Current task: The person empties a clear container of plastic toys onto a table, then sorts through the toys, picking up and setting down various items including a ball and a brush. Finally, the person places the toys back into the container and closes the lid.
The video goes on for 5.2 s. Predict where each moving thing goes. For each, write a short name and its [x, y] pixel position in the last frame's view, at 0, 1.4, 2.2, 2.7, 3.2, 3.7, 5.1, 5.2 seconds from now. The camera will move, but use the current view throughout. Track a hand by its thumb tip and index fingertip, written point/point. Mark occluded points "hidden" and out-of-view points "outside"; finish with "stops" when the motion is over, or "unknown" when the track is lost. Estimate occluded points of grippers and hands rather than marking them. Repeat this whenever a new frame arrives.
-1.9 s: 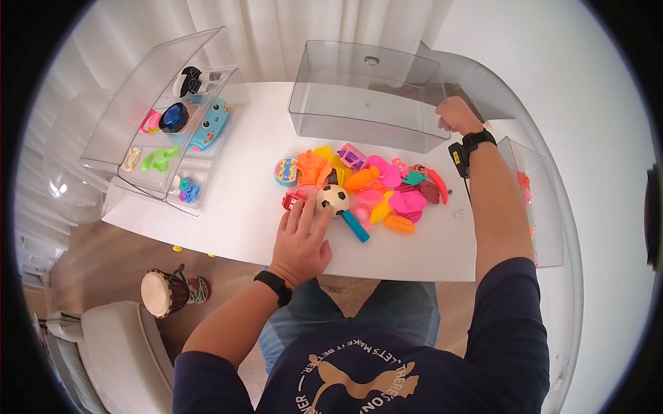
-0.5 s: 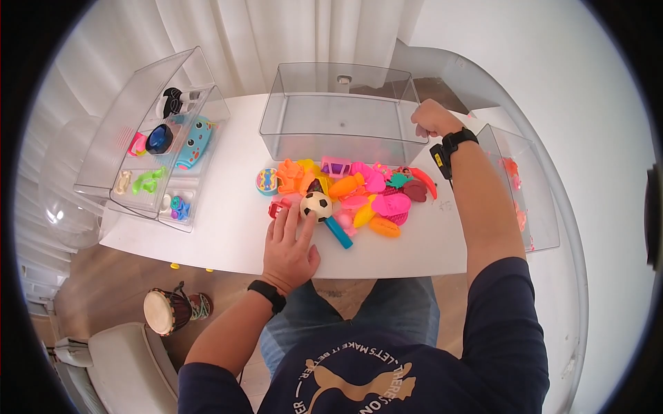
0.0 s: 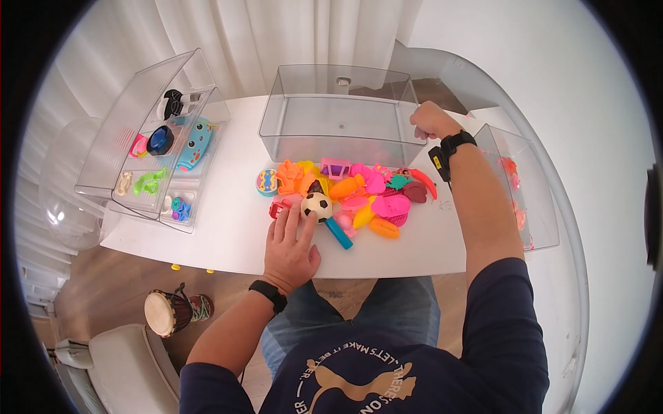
red toy chili pepper: [426, 181] [423, 174] [401, 142] [364, 106] stops
small red toy: [278, 210] [278, 210] [278, 210] [278, 210] [291, 214] hidden [369, 147] [369, 147]
left hand: [310, 248]/[311, 213] [308, 247]/[309, 214] [307, 248]/[307, 216] [301, 236]/[285, 204] [300, 221]/[276, 190] [256, 173]/[248, 160] [277, 174]/[269, 166] [277, 173]/[271, 168]
right hand: [416, 120]/[418, 130] [433, 184]/[435, 180] [431, 135]/[428, 125] [446, 227]/[447, 219] [441, 232]/[441, 225] [441, 233]/[441, 227] stops

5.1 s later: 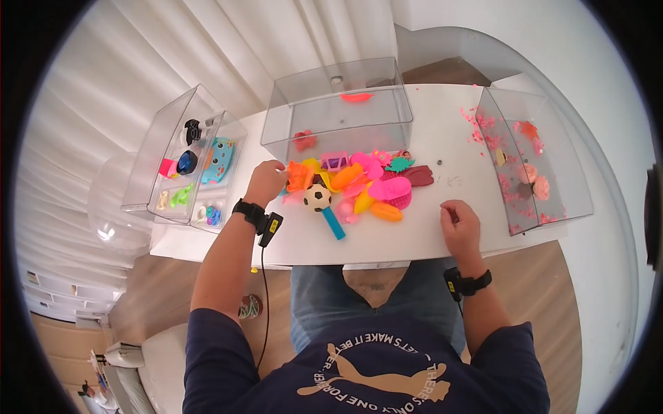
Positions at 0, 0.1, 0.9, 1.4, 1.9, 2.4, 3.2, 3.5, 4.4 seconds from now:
orange animal sand mold: [297, 175] [297, 175] [270, 133] [312, 148] stops
orange star mold: [299, 184] [299, 184] [299, 184] [299, 184] [299, 184] [303, 186] [287, 130] [312, 139] [312, 139]
left hand: [285, 174]/[279, 168] [286, 173]/[282, 170] [268, 140]/[268, 144] [285, 143]/[276, 147] [315, 173]/[298, 176] [312, 177]/[297, 176] [276, 128]/[279, 129] [268, 154]/[271, 149] [279, 164]/[278, 162]

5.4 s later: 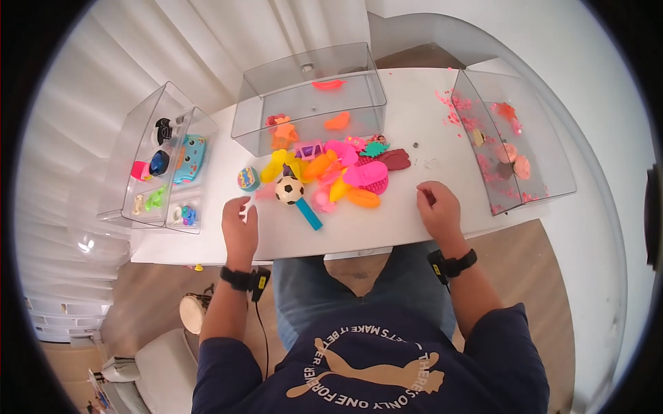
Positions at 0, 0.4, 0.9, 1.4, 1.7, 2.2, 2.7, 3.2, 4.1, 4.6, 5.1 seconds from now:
pink toy slipper: [366, 173] [366, 173] [364, 175] [367, 108] [368, 69] [337, 91] stops
pink shell mold: [329, 174] [329, 174] [329, 174] [329, 174] [329, 174] [323, 180] [306, 138] [303, 133] stops
large pink sand mold: [342, 152] [342, 152] [342, 152] [342, 152] [342, 152] [342, 152] [342, 152] [342, 152] [337, 150] [340, 89] [352, 116]
left hand: [251, 208]/[245, 197] [256, 222]/[245, 212] [255, 225]/[246, 215] stops
right hand: [421, 193]/[421, 188] [414, 193]/[415, 181] [365, 187]/[358, 165] [364, 161]/[365, 153] [359, 84]/[363, 79] [327, 185]/[326, 173] [324, 132]/[330, 133] [347, 93]/[348, 88] [342, 155]/[341, 140] [355, 92]/[351, 82] [391, 153]/[388, 138]

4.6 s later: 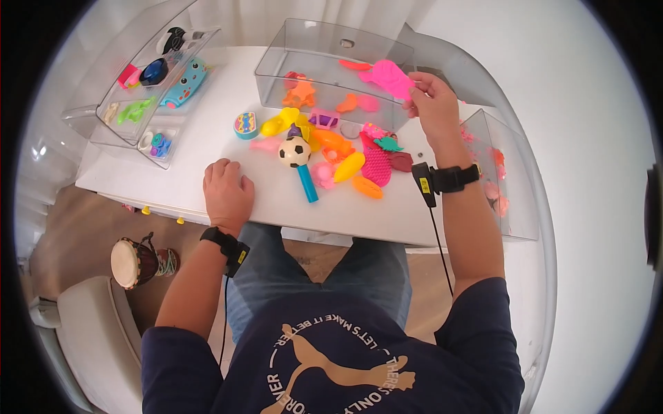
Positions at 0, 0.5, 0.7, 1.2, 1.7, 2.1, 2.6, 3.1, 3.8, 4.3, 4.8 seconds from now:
large pink sand mold: [391, 79] [387, 108] stops
dark red toy meat: [400, 161] [400, 161] [403, 162] [407, 155] [413, 69] [366, 79] stops
green toy leaf: [388, 144] [388, 144] [388, 144] [388, 144] [388, 144] [388, 144] [387, 144] [400, 109] [333, 83] stops
small pink doll figure: [390, 136] [390, 136] [390, 136] [390, 136] [390, 136] [390, 136] [390, 136] [390, 136] [387, 141] [394, 149] [399, 100]
right hand: [409, 89]/[407, 78] [407, 154]/[408, 140] [405, 170]/[404, 154] [414, 160]/[412, 156] [415, 85]/[413, 75] [402, 140]/[399, 129] [390, 152]/[386, 137] [401, 111]/[400, 101] [394, 147]/[386, 136] [394, 151]/[395, 149] [398, 111]/[398, 100]

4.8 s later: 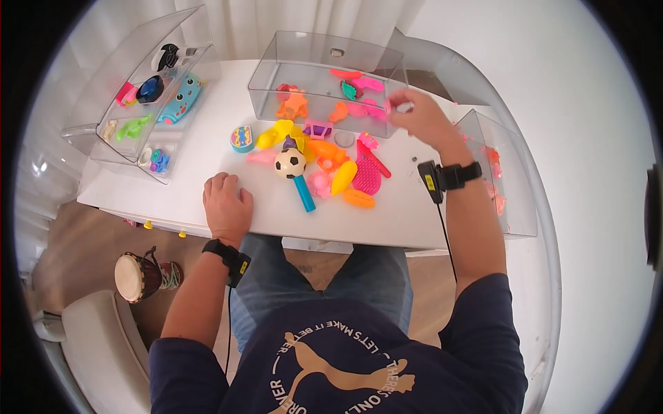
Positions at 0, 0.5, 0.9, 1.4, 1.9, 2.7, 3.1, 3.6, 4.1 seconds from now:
small pink doll figure: [390, 107] [348, 80] stops
red toy knife: [375, 160] [375, 160] [375, 156] [382, 153] [363, 56] [375, 94] stops
orange toy bread loaf: [358, 198] [358, 198] [358, 198] [358, 198] [358, 198] [356, 202] [376, 133] [363, 92] [363, 92]
right hand: [389, 118]/[389, 106] [391, 153]/[392, 146] [384, 170]/[385, 162] [393, 166]/[393, 162] [399, 108]/[397, 99] [361, 211]/[359, 197] [377, 138]/[377, 136] [362, 159]/[358, 143] [354, 183]/[337, 169]

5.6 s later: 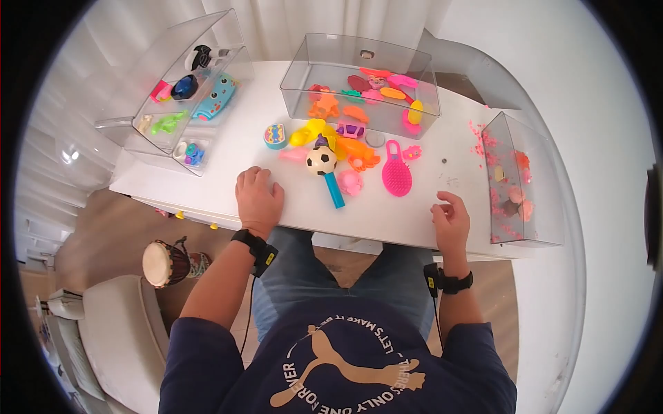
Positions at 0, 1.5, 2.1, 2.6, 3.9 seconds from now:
pale pink toy: [293, 155] [310, 70] [349, 72] stops
yellow sand mold: [307, 131] [307, 131] [307, 131] [312, 131] [334, 94]
left hand: [274, 186]/[268, 173] [315, 78]/[310, 71] [301, 144]/[306, 129] [296, 139]/[302, 131] [314, 127]/[321, 115]
right hand: [435, 208]/[438, 194] [431, 214]/[433, 206] stops

